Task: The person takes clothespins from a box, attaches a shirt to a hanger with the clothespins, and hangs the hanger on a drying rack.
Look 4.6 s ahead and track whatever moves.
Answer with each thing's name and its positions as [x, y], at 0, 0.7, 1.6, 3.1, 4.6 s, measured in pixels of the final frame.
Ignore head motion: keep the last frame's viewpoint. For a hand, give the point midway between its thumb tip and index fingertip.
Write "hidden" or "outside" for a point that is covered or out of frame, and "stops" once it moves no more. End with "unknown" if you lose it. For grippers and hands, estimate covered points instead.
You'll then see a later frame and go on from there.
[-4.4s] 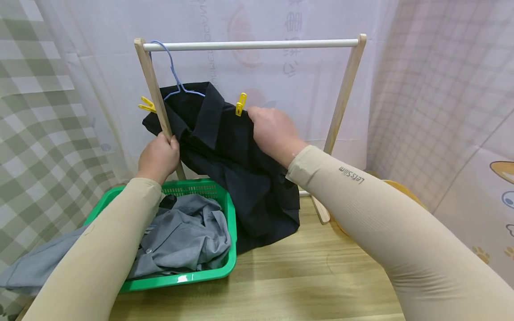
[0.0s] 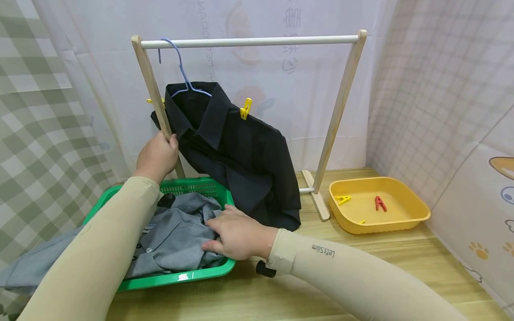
gray shirt on a blue hanger: [173, 236] [167, 238] [163, 239] [161, 240] [155, 233]
left hand: [175, 142] [170, 172] [130, 231] [133, 226] [130, 193]
right hand: [207, 239] [207, 247] [208, 249] [208, 249] [206, 224]

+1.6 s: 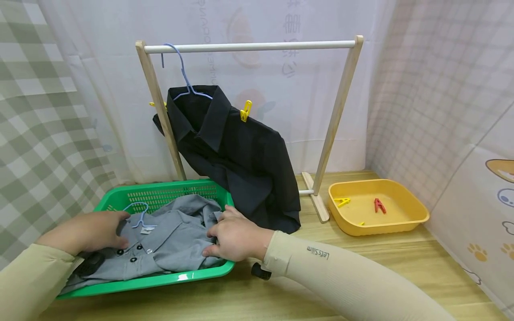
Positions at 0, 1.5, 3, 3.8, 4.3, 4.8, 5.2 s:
gray shirt on a blue hanger: [165, 239] [163, 240] [156, 232] [157, 218] [172, 209] [187, 207] [199, 205]
left hand: [132, 231] [135, 226] [133, 194] [126, 165] [130, 158] [140, 160] [146, 166]
right hand: [209, 249] [209, 249] [207, 224] [224, 182] [251, 168] [273, 164] [287, 161]

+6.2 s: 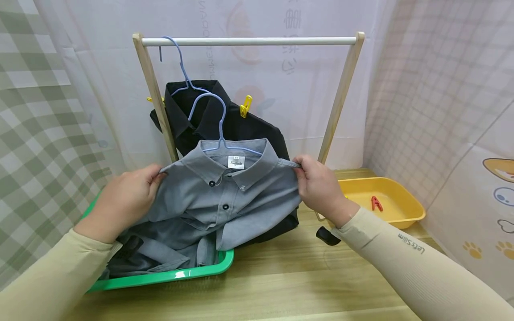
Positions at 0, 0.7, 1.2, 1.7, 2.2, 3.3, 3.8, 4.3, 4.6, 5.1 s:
right hand: [300, 167] [301, 171] [315, 167] [340, 169] [344, 189] [346, 209] unknown

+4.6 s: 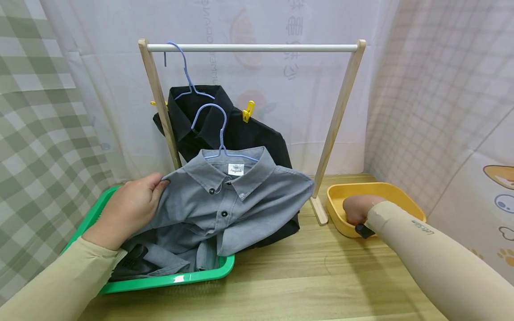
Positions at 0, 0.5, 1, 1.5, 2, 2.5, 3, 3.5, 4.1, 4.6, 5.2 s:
yellow clothespin: hidden hidden hidden [338, 159] [313, 140] [278, 144] [235, 154] [199, 163] [182, 173] stops
left hand: [165, 189] [164, 190] [165, 190] [165, 189] [165, 189] [168, 188] [169, 186] [171, 185] [172, 186] [173, 188] [176, 189]
right hand: [363, 219] [357, 214] [353, 203] [341, 161] [318, 143] [285, 145] [243, 153] [206, 163] [184, 173] stops

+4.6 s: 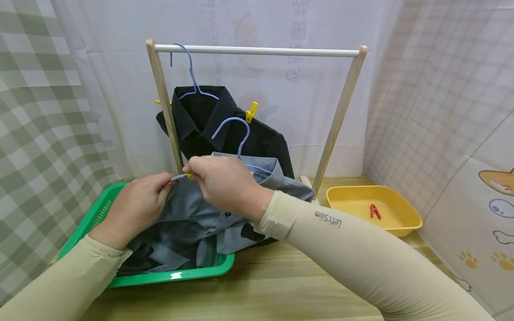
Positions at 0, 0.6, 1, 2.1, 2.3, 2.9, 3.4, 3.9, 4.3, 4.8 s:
right hand: [192, 175] [194, 174] [202, 172] [311, 161] [325, 170] [351, 211] [358, 221] [358, 223] [356, 218] [355, 219]

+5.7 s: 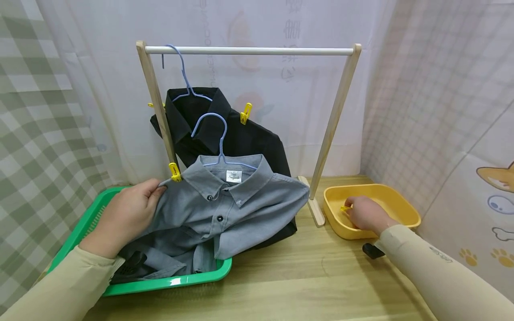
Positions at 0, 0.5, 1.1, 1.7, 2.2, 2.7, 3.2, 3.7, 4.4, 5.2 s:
yellow clothespin: [345, 209] [348, 198] [342, 182] [315, 168] [298, 170] [289, 177] [284, 184] [285, 185] [290, 180] [291, 180]
right hand: [353, 211] [352, 200] [350, 182] [327, 173] [312, 173] [304, 179] [297, 185] [294, 186] [295, 185] [299, 194]

